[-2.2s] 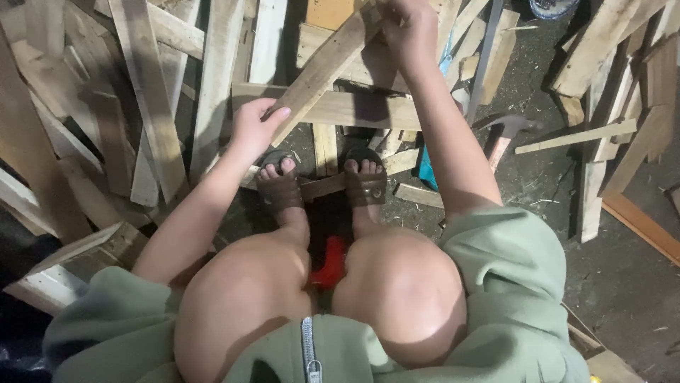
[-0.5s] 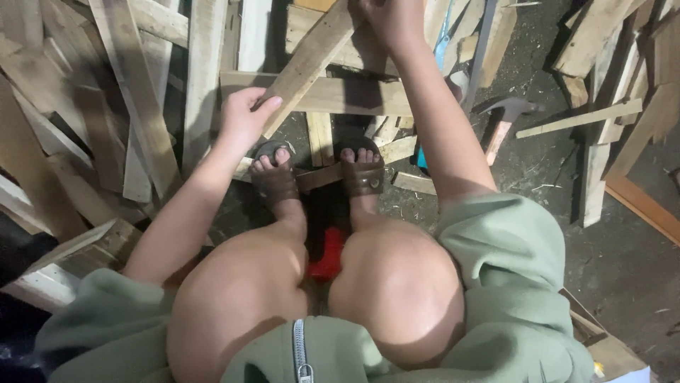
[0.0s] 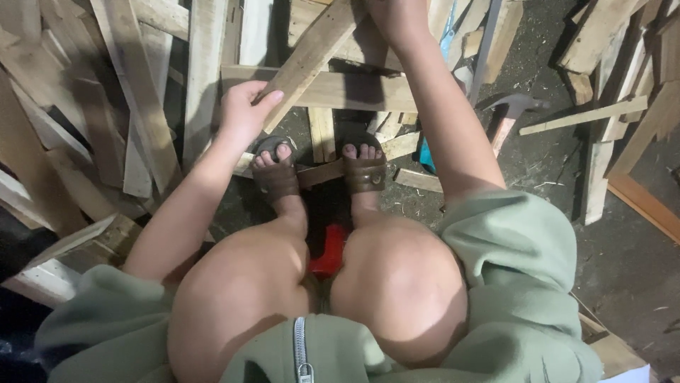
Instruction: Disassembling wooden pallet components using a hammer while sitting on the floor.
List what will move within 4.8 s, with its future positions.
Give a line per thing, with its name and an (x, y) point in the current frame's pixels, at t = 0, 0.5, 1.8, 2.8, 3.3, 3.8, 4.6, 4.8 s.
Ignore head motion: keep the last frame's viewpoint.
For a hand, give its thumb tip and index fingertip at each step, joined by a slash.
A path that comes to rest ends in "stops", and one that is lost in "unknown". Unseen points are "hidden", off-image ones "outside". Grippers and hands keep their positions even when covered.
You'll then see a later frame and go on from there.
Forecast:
claw hammer with orange and black handle: (499, 140) (499, 140) (554, 130) (463, 32) (447, 42) (424, 57) (442, 30) (430, 61)
left hand: (285, 93)/(276, 86) (281, 98)/(279, 94) (290, 100)/(284, 99) (283, 91)/(276, 81) (281, 91)/(277, 85) (284, 94)/(280, 87) (288, 99)/(285, 95) (289, 98)/(285, 95)

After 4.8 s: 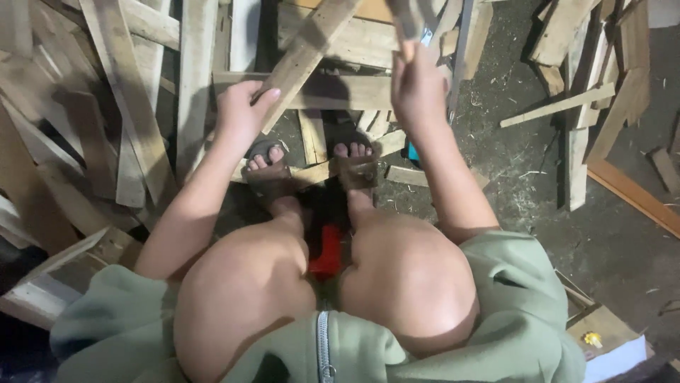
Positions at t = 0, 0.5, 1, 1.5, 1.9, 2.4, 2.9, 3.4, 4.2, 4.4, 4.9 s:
short tan wooden slat: (304, 55) (304, 59) (312, 56) (311, 54) (309, 54) (296, 39) (285, 12) (312, 53) (289, 100) (272, 92) (287, 122)
claw hammer with orange and black handle: (409, 48) (389, 43) (398, 35) (418, 35) (419, 58) (420, 69) (423, 71) (425, 70) (421, 73) (420, 74) (390, 100)
left hand: (278, 92)/(273, 90) (279, 95)/(277, 104) (280, 98)/(279, 103) (281, 97)/(276, 97) (274, 95)/(274, 93) (269, 106)/(250, 57) (226, 46)/(222, 29) (302, 122)/(272, 115) (270, 154)/(267, 164) (263, 154)/(259, 161) (264, 170)/(263, 182)
right hand: (398, 57)/(407, 41) (388, 57)/(396, 70) (392, 49)/(392, 58) (412, 46)/(414, 49) (410, 69)/(411, 48) (412, 78)/(412, 90) (415, 80)/(417, 90) (413, 80)/(418, 93) (407, 82)/(415, 93) (410, 84)/(415, 94) (381, 110)/(383, 120)

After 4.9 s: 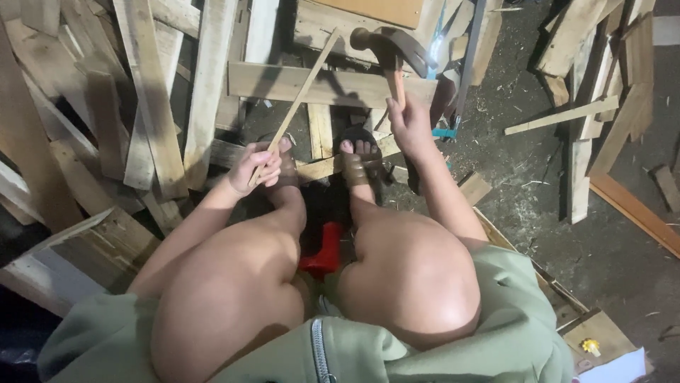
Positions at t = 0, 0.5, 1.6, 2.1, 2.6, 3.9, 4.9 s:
short tan wooden slat: (297, 103) (303, 108) (302, 95) (317, 111) (321, 118) (325, 151) (328, 154)
claw hammer with orange and black handle: (398, 90) (395, 92) (409, 31) hidden hidden (401, 51) (401, 51)
left hand: (273, 149)/(271, 162) (278, 154)/(274, 161) (280, 156)/(275, 160) (273, 165)/(275, 177) (266, 170)/(274, 183) (262, 196)/(266, 198) (264, 201)/(266, 201)
right hand: (390, 100)/(391, 110) (387, 103)/(391, 113) (404, 50)/(418, 57) outside/(362, 27) (367, 46)/(379, 55) (375, 68)/(412, 95) (371, 85)/(412, 97)

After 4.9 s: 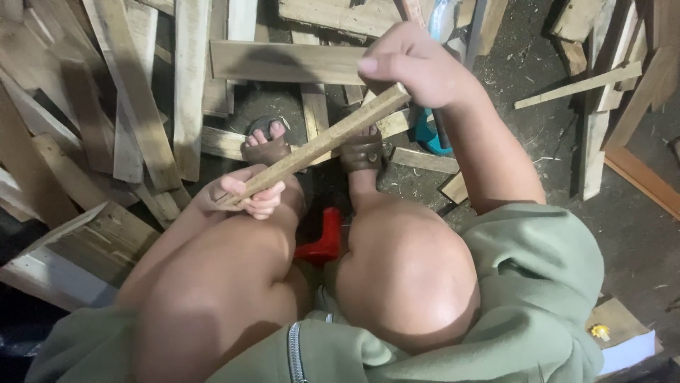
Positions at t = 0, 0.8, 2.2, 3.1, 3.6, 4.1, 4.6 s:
short tan wooden slat: (317, 146) (308, 139) (318, 99) (336, 56) (354, 48) (369, 61) (371, 65)
short white wooden slat: (242, 18) (242, 18) (242, 18) (242, 18) (242, 18) (229, 4) (237, 22)
wide grey-brown wooden plank: (308, 64) (308, 64) (308, 64) (308, 64) (301, 58) (287, 82) (287, 82)
left hand: (251, 199)/(254, 197) (243, 198)/(243, 188) (281, 172)/(255, 152) (287, 138)/(279, 140) (251, 72)/(234, 40) (250, 75)/(219, 58) (237, 87)/(218, 63)
right hand: (360, 67)/(408, 78) (377, 22)/(375, 60) (362, 52)/(381, 24) (316, 111)/(326, 101) (367, 78)/(374, 89) (411, 89)/(366, 104) (381, 100)/(354, 87)

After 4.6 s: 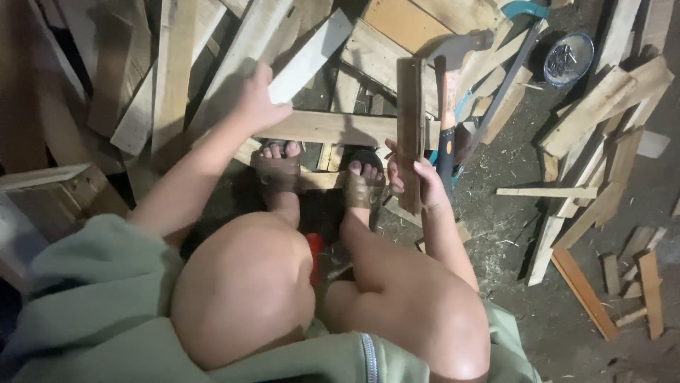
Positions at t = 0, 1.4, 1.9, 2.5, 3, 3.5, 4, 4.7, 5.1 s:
short tan wooden slat: (410, 132) (417, 120) (406, 120) (398, 109) (419, 90) (398, 86) (393, 85) (410, 79) (420, 77)
short white wooden slat: (309, 57) (310, 115) (304, 117) (317, 106) (347, 65) (326, 63) (319, 63) (342, 45) (348, 40)
left hand: (281, 106)/(272, 81) (258, 168)/(283, 128) (265, 171)/(285, 138) (287, 164)/(307, 130) (311, 96)/(328, 76) (287, 95)/(304, 54) (285, 68)/(289, 74) (301, 41)/(302, 53) (314, 40)/(308, 55)
right hand: (412, 164)/(387, 143) (414, 170)/(425, 129) (406, 167)/(422, 127) (402, 160)/(423, 125) (411, 131)/(444, 102) (392, 129)/(426, 104) (386, 128)/(421, 104) (397, 115)/(436, 94) (406, 107)/(442, 87)

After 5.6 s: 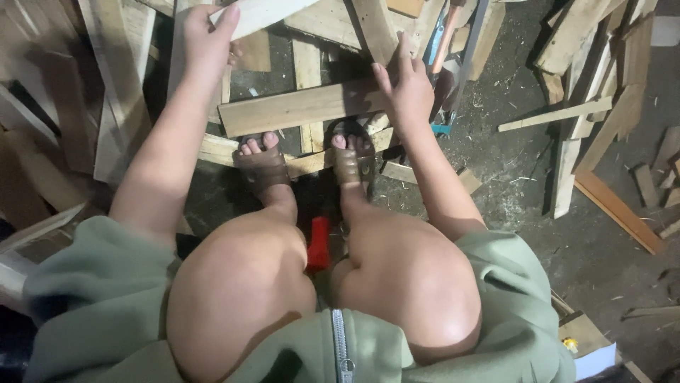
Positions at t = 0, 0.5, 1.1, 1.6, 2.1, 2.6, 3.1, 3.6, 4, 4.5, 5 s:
short tan wooden slat: (378, 28) (382, 29) (402, 15) (398, 20) (408, 39) stops
claw hammer with orange and black handle: (444, 48) (444, 48) (444, 48) (444, 48) (444, 48) (444, 48) (442, 69) (487, 66) (472, 53) (444, 31) (425, 29)
short white wooden slat: (268, 7) (267, 12) outside outside (244, 4) (245, 5) (246, 4) (250, 3) (271, 4) (270, 5) (257, 2)
left hand: (234, 11)/(230, 12) (234, 18)/(235, 19) outside outside outside outside/(231, 3) (216, 5)/(237, 17) outside (254, 2)/outside outside outside
right hand: (376, 63)/(404, 32) (391, 56)/(414, 27) (407, 32)/(414, 39) (401, 27)/outside (453, 60)/(452, 63) (440, 55)/(446, 60) (400, 131)/(420, 135) (454, 121)/(453, 136) (446, 117)/(445, 123) (432, 98)/(438, 97) (421, 98)/(428, 103)

